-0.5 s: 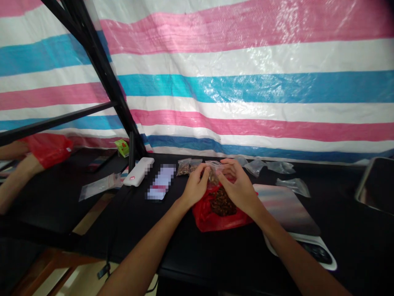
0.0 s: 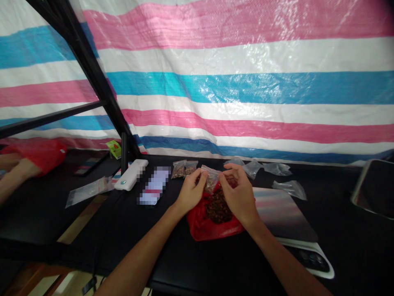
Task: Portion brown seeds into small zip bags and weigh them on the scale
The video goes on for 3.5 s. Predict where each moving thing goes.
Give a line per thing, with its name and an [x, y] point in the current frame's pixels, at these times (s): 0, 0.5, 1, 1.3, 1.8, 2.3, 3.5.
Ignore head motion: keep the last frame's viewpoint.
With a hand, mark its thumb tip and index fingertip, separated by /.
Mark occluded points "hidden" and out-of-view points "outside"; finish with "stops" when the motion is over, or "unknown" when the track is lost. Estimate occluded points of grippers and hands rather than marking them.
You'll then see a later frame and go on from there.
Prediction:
left hand: [208, 172]/[210, 180] [211, 175]/[213, 180] [214, 178]/[214, 178] stops
right hand: [220, 173]/[224, 167] [224, 174]/[224, 166] [221, 177]/[222, 165] [219, 178]/[221, 164] [219, 176]/[221, 162] [219, 176]/[220, 164] [217, 179]/[216, 166]

